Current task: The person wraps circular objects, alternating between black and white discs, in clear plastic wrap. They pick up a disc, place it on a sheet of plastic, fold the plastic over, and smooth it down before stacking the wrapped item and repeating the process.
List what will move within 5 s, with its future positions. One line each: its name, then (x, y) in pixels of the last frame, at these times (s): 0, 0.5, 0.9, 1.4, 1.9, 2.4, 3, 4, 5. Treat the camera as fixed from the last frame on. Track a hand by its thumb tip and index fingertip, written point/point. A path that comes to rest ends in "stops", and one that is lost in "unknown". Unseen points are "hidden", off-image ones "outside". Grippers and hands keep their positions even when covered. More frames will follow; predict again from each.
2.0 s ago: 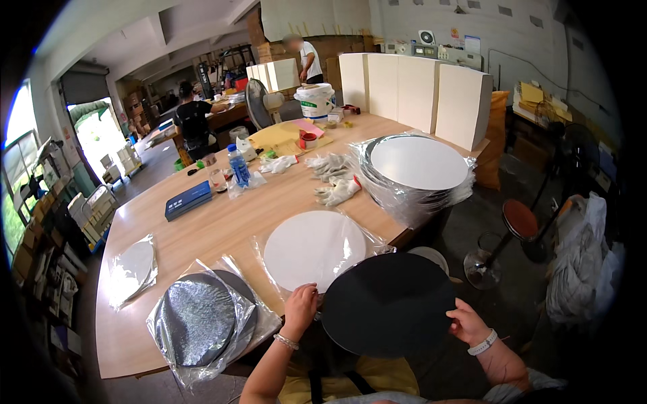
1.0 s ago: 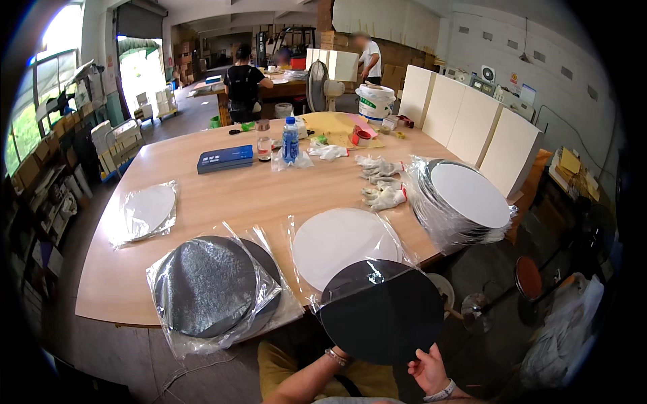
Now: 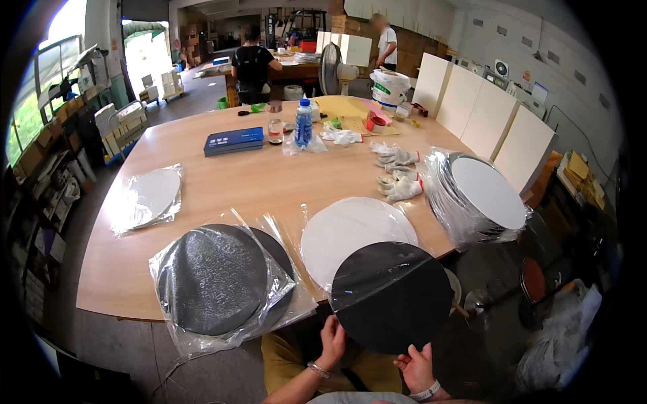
black round disc: (391, 297) (382, 296) (358, 277) (355, 261) (365, 260) (376, 258) (383, 260) (362, 268) (360, 262)
clear plastic bag with white disc: (354, 246) (347, 253) (350, 260) (355, 261) (361, 263) (368, 262) (371, 263) (354, 267) (361, 266)
left hand: (343, 320)/(346, 323) (371, 332)/(371, 323) (357, 336)/(361, 336) (356, 339)/(360, 343) (347, 341)/(352, 346) (313, 343)/(317, 335) (308, 339)/(310, 338) (306, 324)/(297, 325) (216, 331)/(215, 326)
right hand: (412, 345)/(418, 338) (406, 344)/(409, 337) (381, 318)/(383, 315) (373, 310)/(365, 315) (380, 314)/(385, 308) (426, 294)/(424, 281) (425, 286)/(425, 284) (409, 278)/(411, 281) (518, 215)/(514, 215)

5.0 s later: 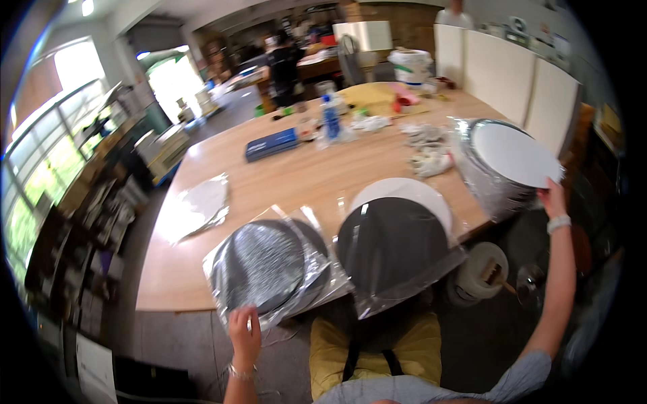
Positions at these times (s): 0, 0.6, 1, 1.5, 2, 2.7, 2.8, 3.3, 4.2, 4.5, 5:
white round disc: (516, 155) (338, 322) (338, 344) (336, 344) (324, 335) (305, 334) (303, 337) (280, 323) hidden hidden hidden
clear plastic bag with dark disc: (259, 267) (259, 267) (253, 270) (253, 270) (257, 265) (253, 273) (253, 272) (265, 276) (247, 284) (247, 284) (253, 288)
left hand: (256, 314)/(254, 309) (257, 321)/(255, 304) (262, 314)/(268, 295) (254, 315)/(267, 295) (251, 310)/(261, 290) (264, 342)/(268, 337) (284, 329)/(287, 324) (303, 335)/(306, 332) (262, 363)/(253, 360) (259, 366)/(249, 368) (248, 359)/(246, 365)
right hand: (548, 176)/(544, 176) (413, 300)/(404, 299) (408, 323)/(401, 325) (406, 324)/(399, 327) (394, 324)/(389, 329) (367, 350)/(365, 348) (366, 353)/(364, 351) (309, 336)/(303, 329) (341, 279)/(322, 271) (334, 277)/(329, 275) (324, 264)/(330, 268)

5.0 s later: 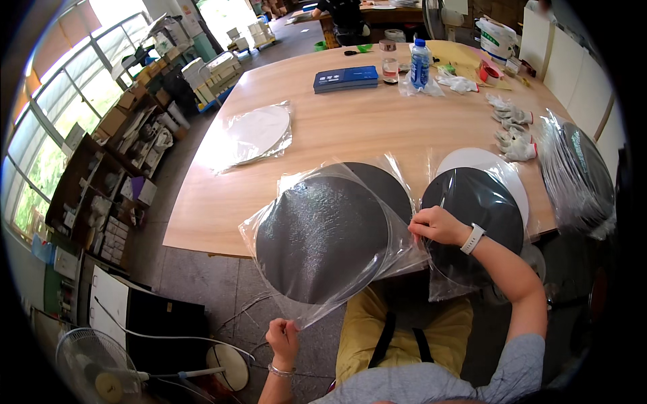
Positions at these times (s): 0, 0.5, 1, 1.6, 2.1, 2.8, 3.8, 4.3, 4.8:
clear plastic bag with dark disc: (322, 239) (324, 241) (322, 243) (440, 221) (468, 228) (488, 223) (587, 164) stops
left hand: (292, 320)/(289, 325) (300, 307)/(299, 312) (286, 314)/(292, 322) (390, 310)/(389, 314) (439, 303)/(446, 286) (419, 314)/(424, 304) (464, 250)/(465, 240) (366, 195)/(363, 186) (224, 157)/(218, 162)
right hand: (412, 229)/(414, 234) (404, 229)/(414, 230) (359, 294)/(353, 303) (467, 293)/(462, 287) (492, 275)/(480, 284) (528, 257)/(525, 252) (613, 209)/(606, 225) (472, 233)/(469, 225) (305, 126)/(305, 131)

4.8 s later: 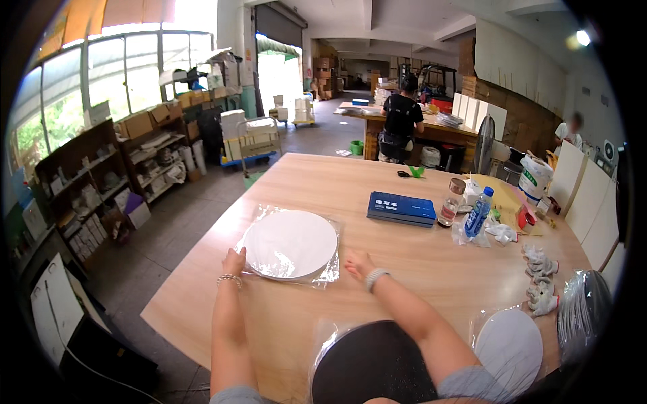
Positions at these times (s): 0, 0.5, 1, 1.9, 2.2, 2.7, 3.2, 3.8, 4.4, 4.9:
bunch of white discs in clear bags: (289, 243) (298, 255) (502, 302) (503, 353) (507, 356) (510, 361) (513, 358) (507, 360) stops
left hand: (245, 249)/(234, 250) (255, 258)/(253, 262) (458, 347)/(440, 327) (495, 382)/(499, 372) (495, 387)/(500, 375) (490, 397)/(501, 376) (485, 396)/(498, 376) (482, 394)/(495, 375) outside/(495, 385) outside
right hand: (348, 253)/(345, 258) (332, 245)/(337, 246) (553, 295)/(548, 292) (498, 388)/(499, 384) (508, 397)/(509, 394) outside outside (529, 403)/(534, 394) outside outside/(523, 391)

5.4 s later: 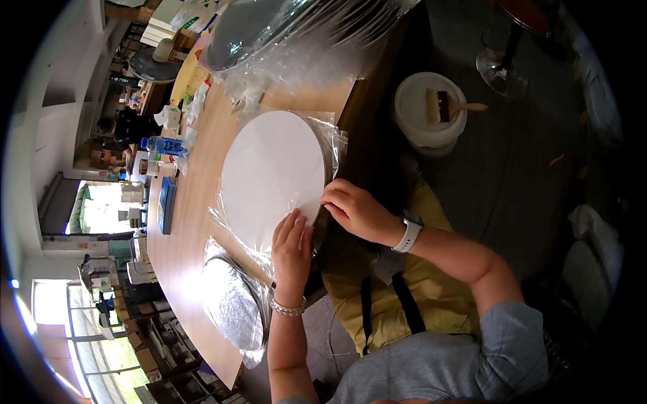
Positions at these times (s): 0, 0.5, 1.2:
right hand: (330, 208)/(324, 203) (329, 218)/(328, 214) (316, 227)/(317, 222)

